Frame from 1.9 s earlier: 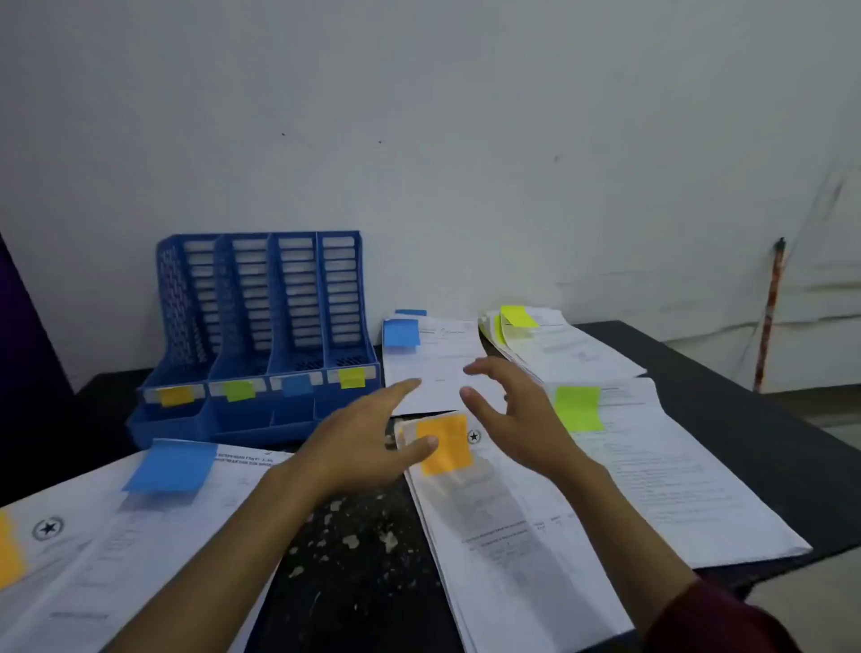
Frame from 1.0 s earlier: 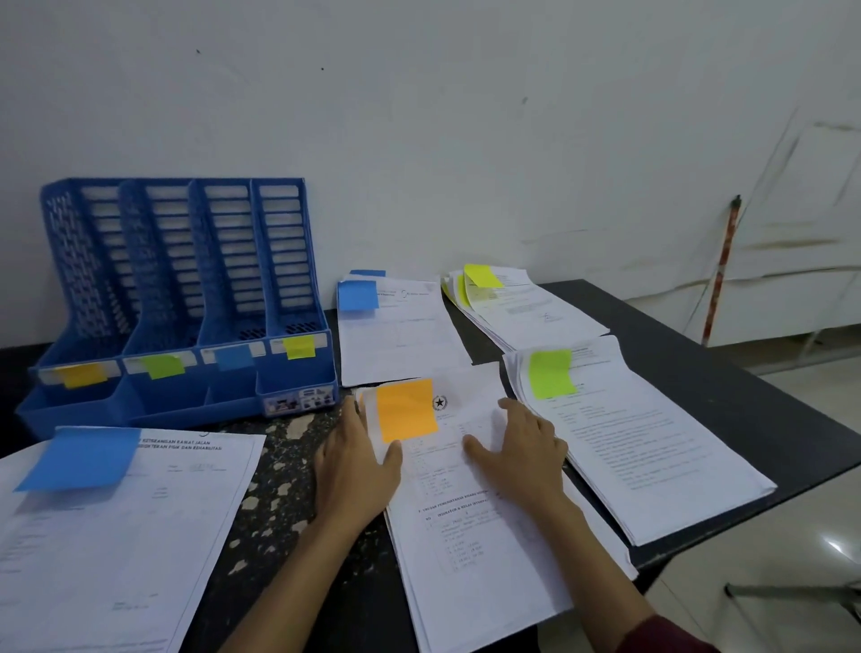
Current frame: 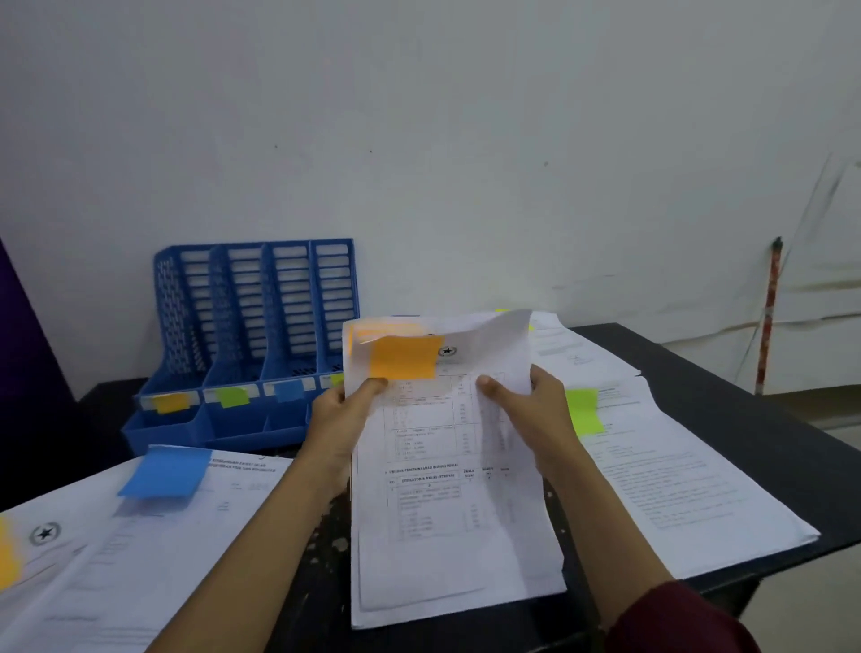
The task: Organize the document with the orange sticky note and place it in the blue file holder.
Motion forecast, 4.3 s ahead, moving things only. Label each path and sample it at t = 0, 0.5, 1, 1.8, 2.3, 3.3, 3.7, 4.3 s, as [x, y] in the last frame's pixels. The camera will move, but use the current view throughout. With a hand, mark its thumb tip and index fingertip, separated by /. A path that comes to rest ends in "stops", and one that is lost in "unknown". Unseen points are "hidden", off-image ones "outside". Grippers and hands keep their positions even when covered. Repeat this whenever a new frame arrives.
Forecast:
paper stack with orange sticky notes: [448, 469] [417, 375] [404, 404] [416, 429] [423, 507] [404, 511] [406, 515] [408, 520]
left hand: [390, 382]/[385, 384] [359, 280]/[368, 315] [363, 376]/[363, 372] [376, 389]/[378, 382] [369, 423]/[376, 427] stops
right hand: [481, 380]/[491, 373] [442, 289]/[453, 303] [432, 373]/[434, 365] [448, 404]/[453, 395] [477, 440]/[502, 405] [413, 425]/[416, 406] [415, 424]/[420, 399] [414, 426]/[420, 401]

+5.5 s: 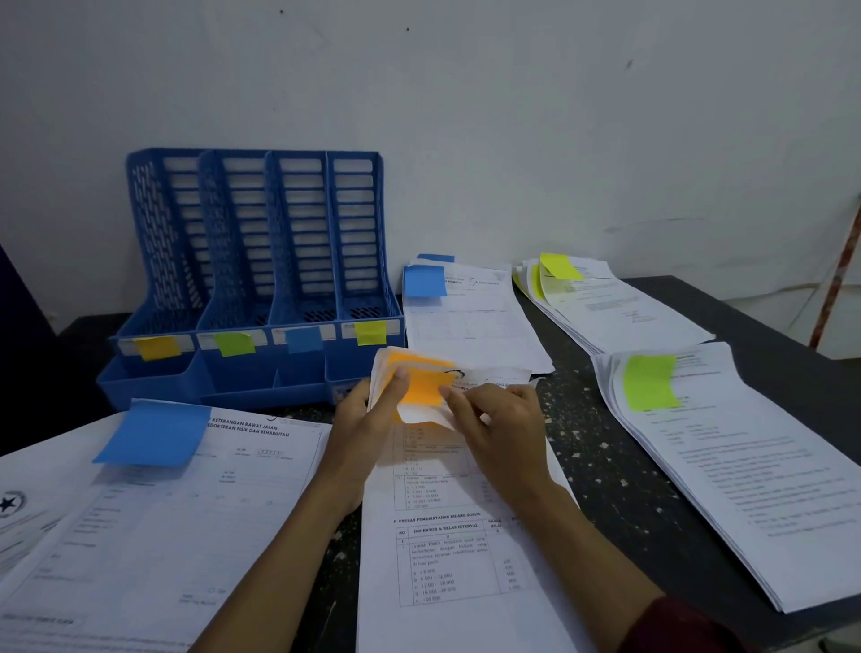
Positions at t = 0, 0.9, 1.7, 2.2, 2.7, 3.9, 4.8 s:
left hand: [405, 368]/[417, 385] [433, 399]/[418, 383] [417, 411]/[415, 391] [420, 403]/[415, 389] [401, 365]/[419, 385] [412, 412]/[413, 396] [415, 398]/[416, 388]
right hand: [452, 386]/[464, 416] [465, 384]/[466, 391] [452, 391]/[463, 354] [455, 391]/[465, 390] [467, 376]/[470, 391] [464, 390]/[467, 367] [473, 375]/[476, 389]

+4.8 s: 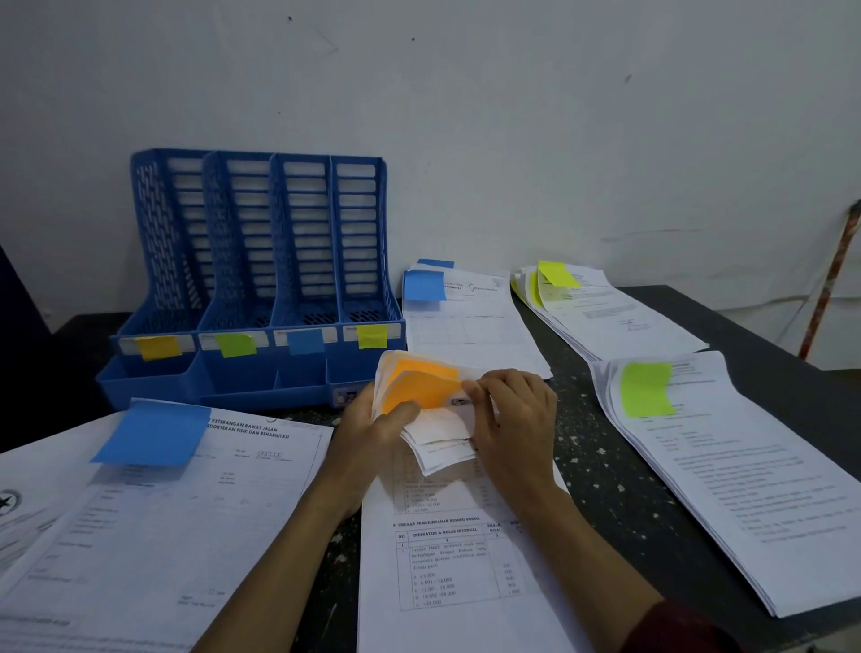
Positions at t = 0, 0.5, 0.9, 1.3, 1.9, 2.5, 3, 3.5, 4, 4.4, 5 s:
left hand: [417, 401]/[417, 391] [414, 405]/[415, 401] [413, 411]/[417, 399] [415, 412]/[418, 397] [397, 368]/[423, 387] [414, 415]/[418, 398] [413, 414]/[417, 399] [413, 412]/[416, 398] [413, 414]/[418, 402] [415, 413]/[419, 398] [407, 370]/[420, 391]
right hand: [474, 379]/[476, 393] [457, 390]/[466, 364] [463, 392]/[468, 373] [462, 396]/[468, 399] [478, 376]/[477, 412] [456, 390]/[474, 346] [463, 390]/[470, 364] [466, 387]/[471, 366] [462, 394]/[471, 381] [470, 394]/[471, 398] [483, 394]/[473, 367]

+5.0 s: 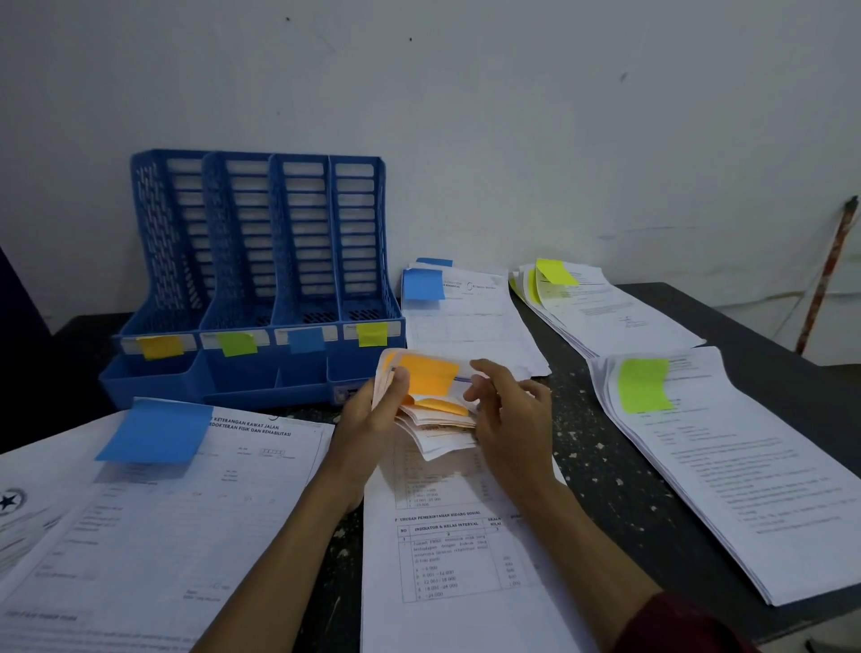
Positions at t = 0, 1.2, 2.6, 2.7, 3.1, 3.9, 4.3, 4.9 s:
left hand: [408, 367]/[421, 388] [415, 406]/[422, 393] [416, 413]/[421, 397] [416, 412]/[421, 394] [423, 407]/[425, 395] [429, 414]/[436, 384] [426, 397]/[433, 392] [409, 388]/[415, 401]
right hand: [483, 390]/[473, 363] [463, 387]/[474, 392] [465, 388]/[473, 363] [464, 385]/[473, 374] [479, 386]/[478, 387] [546, 355]/[506, 378] [546, 353]/[526, 363] [526, 353]/[527, 358]

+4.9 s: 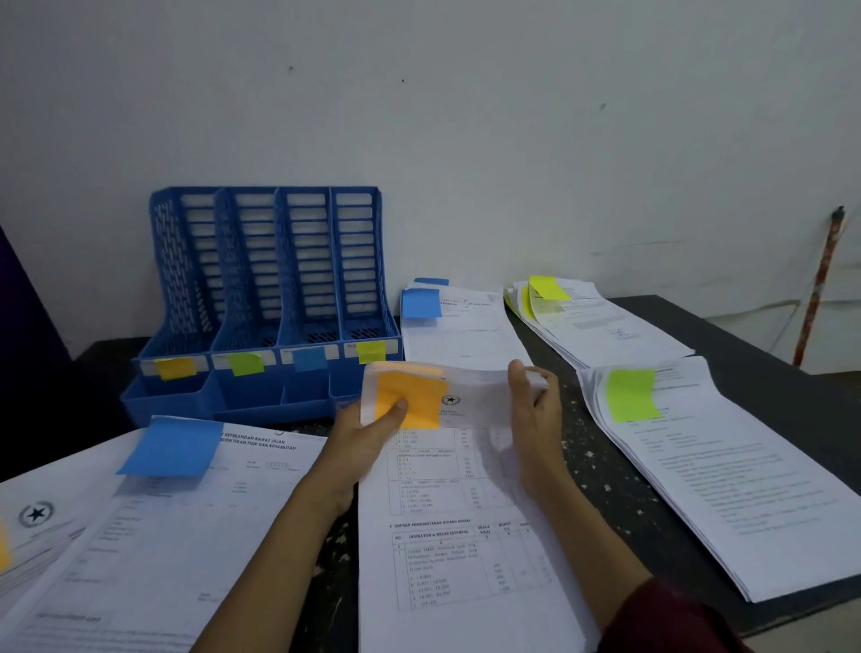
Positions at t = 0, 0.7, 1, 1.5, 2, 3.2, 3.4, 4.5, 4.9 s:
paper stack with orange sticky notes: [457, 512] [450, 475] [455, 457] [440, 388] [433, 380] [128, 385] [60, 358] [163, 248] [191, 260]
left hand: [405, 401]/[411, 413] [386, 345]/[406, 372] [382, 320]/[401, 356] [376, 260]/[395, 295] [385, 396]/[381, 383] [12, 390]/[28, 378] outside [124, 255]/[122, 244] [181, 288]/[180, 286]
right hand: [513, 366]/[516, 371] [517, 326]/[504, 352] [509, 307]/[503, 313] [512, 225]/[504, 234] [468, 400]/[470, 395] [237, 274]/[244, 311] [255, 363]/[258, 332] [257, 371]/[258, 345] [258, 371]/[259, 346]

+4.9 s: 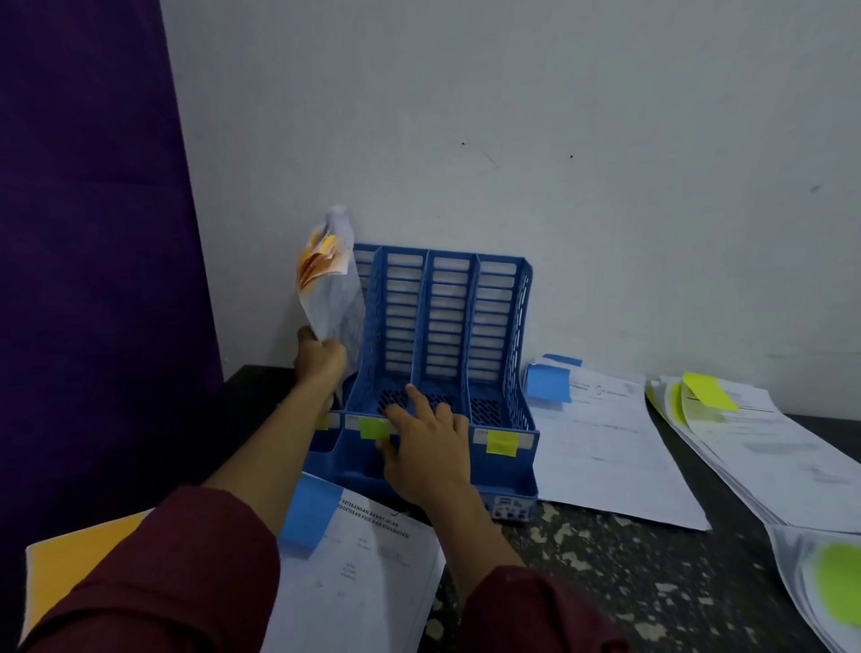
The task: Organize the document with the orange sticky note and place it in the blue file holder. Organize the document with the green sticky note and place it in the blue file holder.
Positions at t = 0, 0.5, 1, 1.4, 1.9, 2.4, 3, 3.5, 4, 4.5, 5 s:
paper stack with orange sticky notes: [336, 307] [332, 332] stops
paper stack with green sticky notes: [827, 592] [827, 592] [827, 592] [827, 592] [827, 592] [827, 592] [827, 592] outside outside outside [769, 632]
left hand: [328, 337]/[326, 333] [296, 349]/[295, 331] [302, 354]/[280, 333] [329, 426]/[311, 377] [504, 545]/[523, 527] outside/[755, 643] outside outside outside outside [717, 549]/[670, 507]
right hand: [383, 437]/[387, 409] [383, 438]/[387, 409] [382, 437]/[390, 408] [385, 442]/[393, 395] [565, 564]/[565, 519] outside outside outside outside outside outside/[852, 594]

